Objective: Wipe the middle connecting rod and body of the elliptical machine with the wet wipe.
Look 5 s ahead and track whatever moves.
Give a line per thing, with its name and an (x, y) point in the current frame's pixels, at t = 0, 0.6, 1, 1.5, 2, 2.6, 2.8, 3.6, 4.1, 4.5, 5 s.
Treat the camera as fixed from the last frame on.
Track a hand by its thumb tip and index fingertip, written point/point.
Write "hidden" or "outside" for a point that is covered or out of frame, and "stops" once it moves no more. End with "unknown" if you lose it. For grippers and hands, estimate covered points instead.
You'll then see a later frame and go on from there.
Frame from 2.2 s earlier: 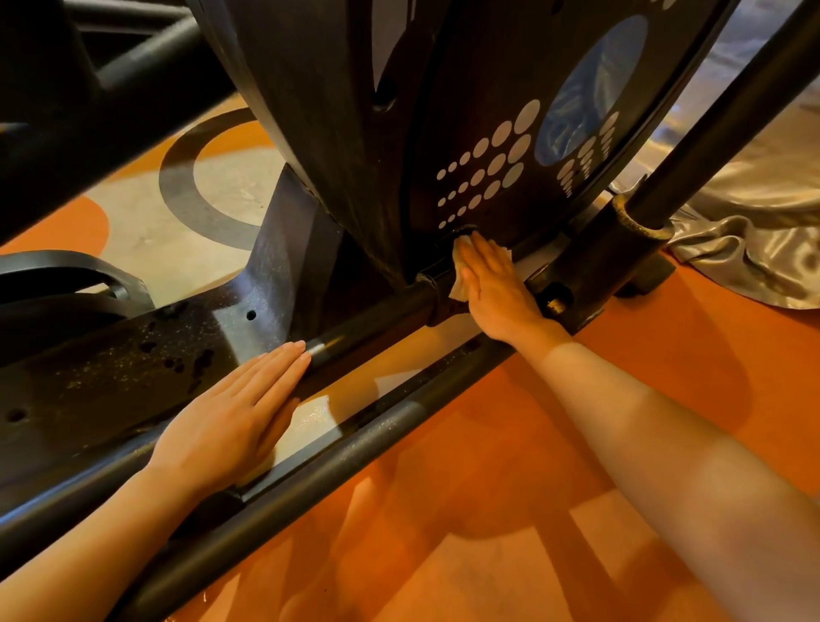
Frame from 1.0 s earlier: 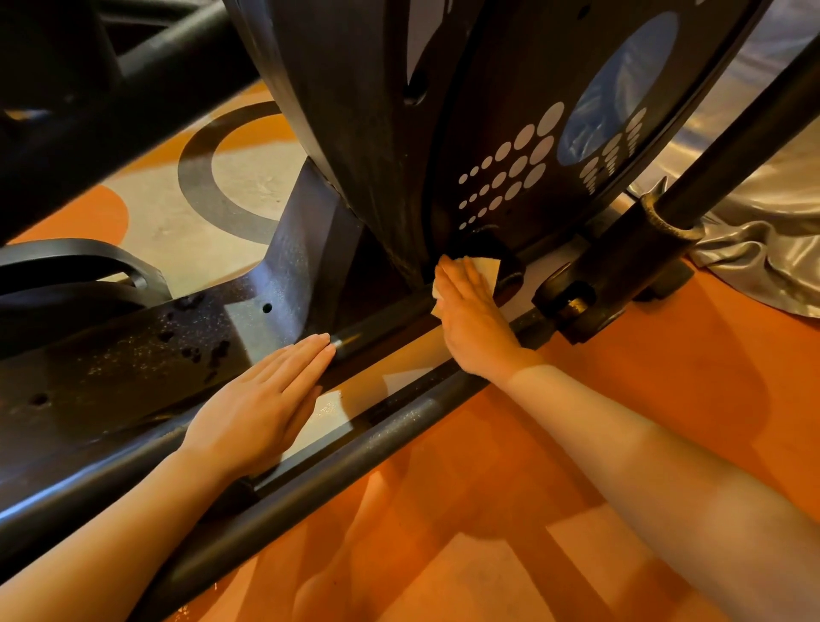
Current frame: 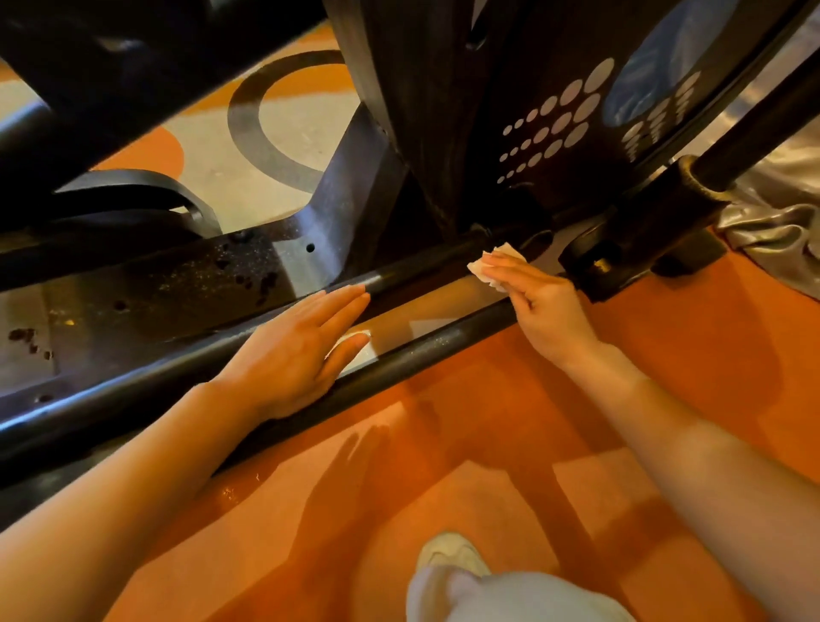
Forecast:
white wet wipe: (497, 264) (469, 321) (538, 300) (508, 315) (461, 336) (446, 362) (431, 361) (406, 372) (361, 403) (267, 435) (265, 439)
left hand: (366, 336)/(369, 284) (383, 391)/(396, 339) (394, 380)/(392, 335) (393, 379)/(377, 341) (385, 387)/(355, 358) (432, 378)/(428, 332) (399, 391)/(410, 327) (390, 395)/(404, 337) (342, 420)/(350, 364) (218, 501)/(257, 409) (228, 498)/(246, 408)
right hand: (509, 284)/(485, 261) (468, 342)/(439, 317) (547, 286)/(537, 280) (522, 295)/(512, 306) (468, 322)/(462, 315) (469, 338)/(458, 298) (468, 342)/(456, 302) (453, 356)/(439, 318) (424, 377)/(394, 346) (422, 375)/(396, 345) (418, 380)/(394, 347)

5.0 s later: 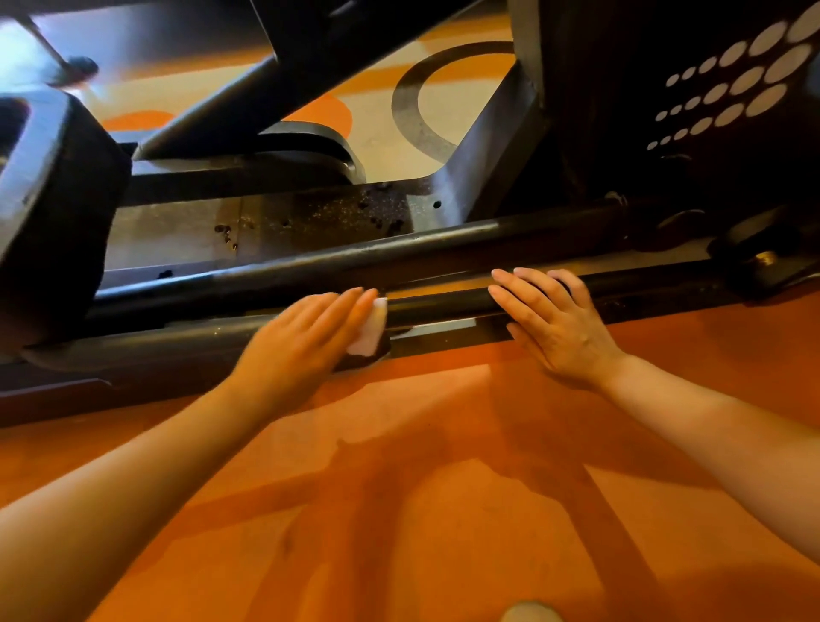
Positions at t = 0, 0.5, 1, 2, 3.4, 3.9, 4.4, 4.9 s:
white wet wipe: (366, 327) (361, 327) (342, 325) (314, 329) (300, 195) (310, 195) (300, 211) (272, 235)
left hand: (328, 368)/(360, 292) (336, 359)/(353, 290) (325, 349)/(330, 293) (301, 345)/(302, 297) (296, 185)/(288, 197) (311, 187)/(305, 186) (306, 229)/(292, 199) (255, 232)/(256, 231)
right hand: (510, 319)/(495, 279) (475, 326)/(461, 281) (449, 325)/(441, 280) (439, 331)/(433, 284) (350, 206)/(346, 188) (349, 202)/(347, 197) (317, 220)/(301, 202) (298, 244)/(270, 238)

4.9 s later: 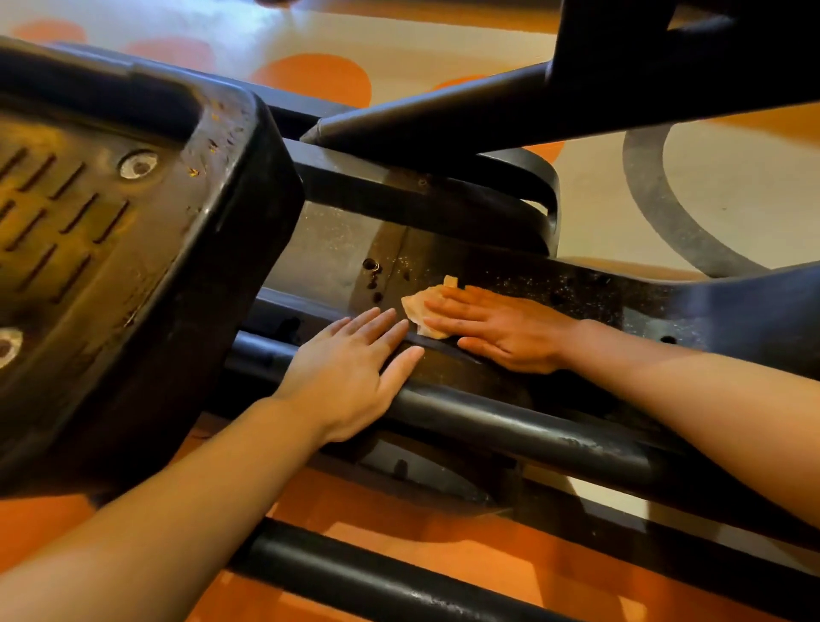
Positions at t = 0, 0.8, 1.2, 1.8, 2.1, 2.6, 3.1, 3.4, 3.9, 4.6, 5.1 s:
white wet wipe: (429, 308) (405, 307) (359, 228) (344, 227) (351, 290) (382, 295) (450, 296) (469, 286) (478, 263) (532, 271) (576, 265)
left hand: (421, 346)/(414, 309) (396, 378)/(401, 317) (388, 379)/(388, 314) (392, 382)/(392, 320) (396, 377)/(387, 319) (397, 382)/(390, 319) (410, 382)/(420, 329) (430, 386)/(428, 362) (430, 387)/(429, 358) stops
right hand: (456, 335)/(424, 308) (429, 326)/(395, 314) (360, 252)/(342, 222) (340, 252)/(324, 224) (369, 308)/(336, 295) (406, 320)/(373, 296) (471, 331)/(441, 300) (488, 313)/(461, 284) (482, 296)/(463, 260) (527, 306)/(522, 262) (577, 283)/(578, 252)

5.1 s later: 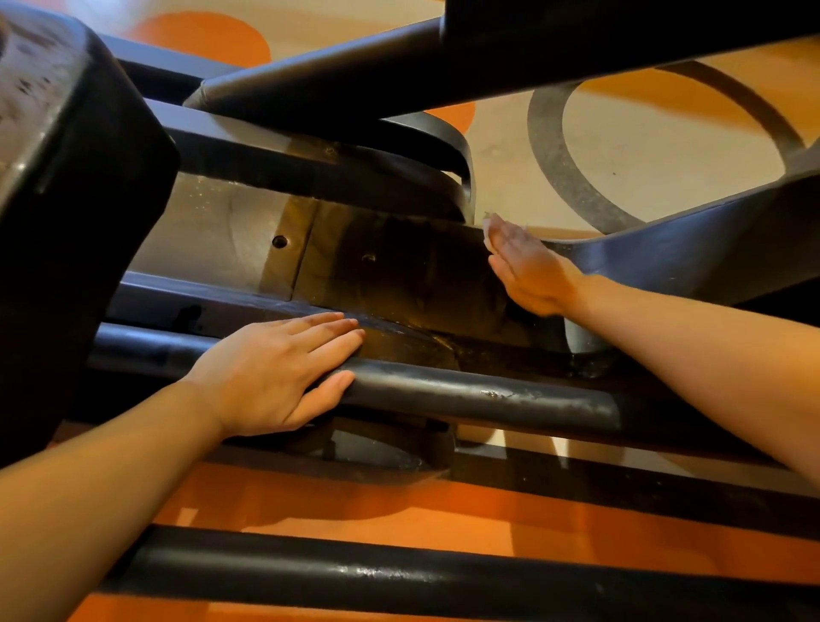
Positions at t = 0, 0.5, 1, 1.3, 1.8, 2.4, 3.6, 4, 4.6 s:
white wet wipe: (493, 232) (517, 266) (503, 316) (543, 273) (564, 254) (548, 244) (606, 261) (611, 309) (641, 267)
left hand: (357, 360)/(356, 332) (356, 361)/(357, 333) (359, 361)/(363, 333) (377, 361)/(398, 313) (433, 319)/(435, 271) (434, 320)/(437, 271) (425, 319)/(429, 271) (444, 320)/(440, 272) (480, 338)/(495, 293)
right hand: (495, 249)/(495, 219) (520, 297)/(499, 259) (526, 337)/(489, 310) (516, 306)/(532, 255) (527, 281)/(548, 240) (506, 265)/(534, 229) (588, 286)/(592, 239) (614, 333)/(589, 296) (639, 300)/(621, 252)

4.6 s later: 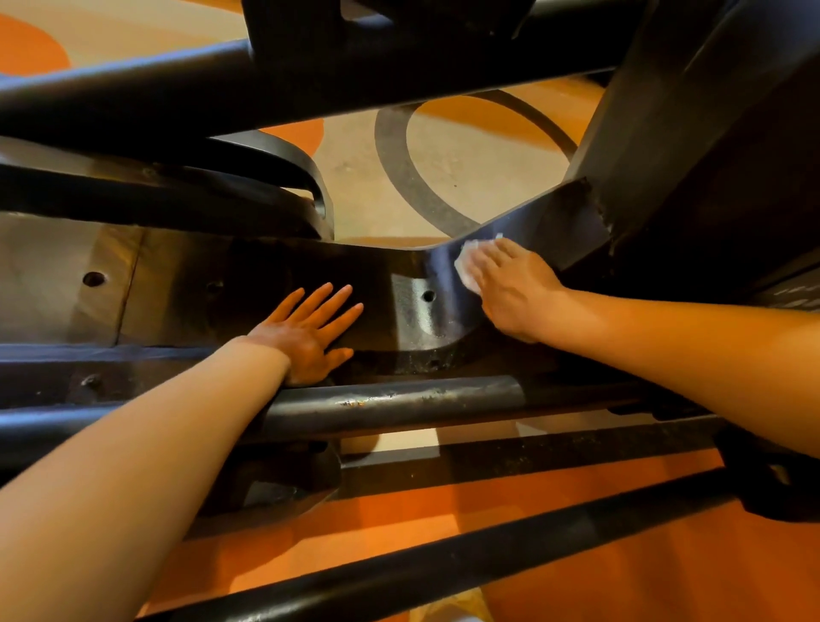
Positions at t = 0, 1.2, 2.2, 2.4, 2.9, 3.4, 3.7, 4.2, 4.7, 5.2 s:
white wet wipe: (475, 262) (529, 240) (509, 274) (469, 304) (428, 329) (427, 309) (390, 322) (306, 313) (221, 220) outside
left hand: (350, 347)/(360, 301) (350, 340)/(360, 297) (352, 336)/(361, 296) (351, 336)/(361, 296) (352, 336)/(361, 296) (349, 324)/(347, 285) (312, 314)/(305, 272) (247, 314)/(226, 284) (92, 243)/(55, 141) unknown
right hand: (478, 290)/(460, 251) (515, 285)/(511, 230) (510, 312)/(494, 270) (470, 328)/(438, 310) (445, 343)/(404, 322) (422, 323)/(413, 321) (396, 321)/(383, 317) (314, 314)/(297, 296) (225, 231)/(226, 200) outside

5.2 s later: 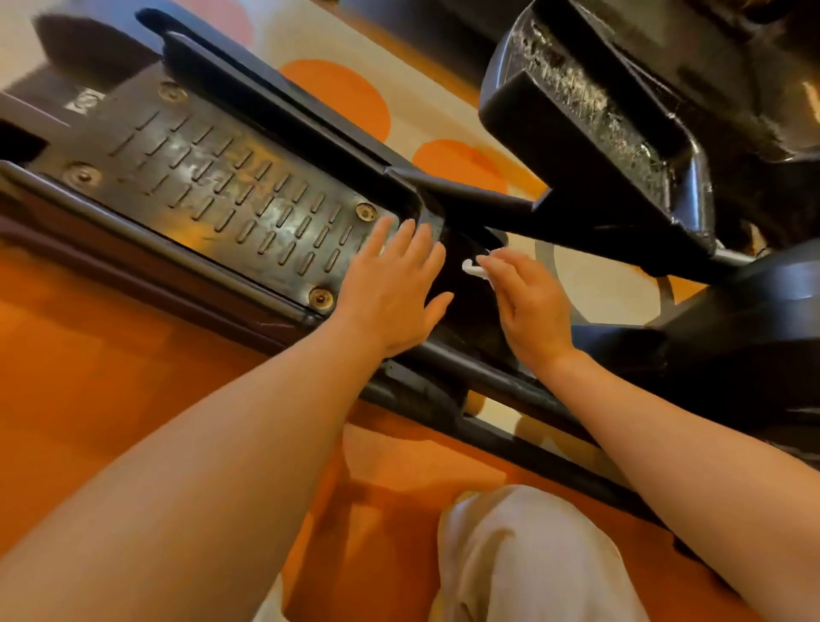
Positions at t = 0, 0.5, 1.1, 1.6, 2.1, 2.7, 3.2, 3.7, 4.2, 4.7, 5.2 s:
white wet wipe: (475, 269) (397, 280) (723, 233) outside outside outside outside outside outside outside outside
left hand: (452, 288)/(438, 230) (353, 278)/(324, 220) (721, 151)/(528, 106) outside outside outside outside/(794, 328) outside/(797, 322) (816, 380)/(794, 318) outside/(816, 302) outside
right hand: (494, 279)/(483, 257) (433, 292)/(407, 259) (755, 228)/(724, 213) outside outside outside outside/(785, 284) outside/(811, 345) outside outside outside

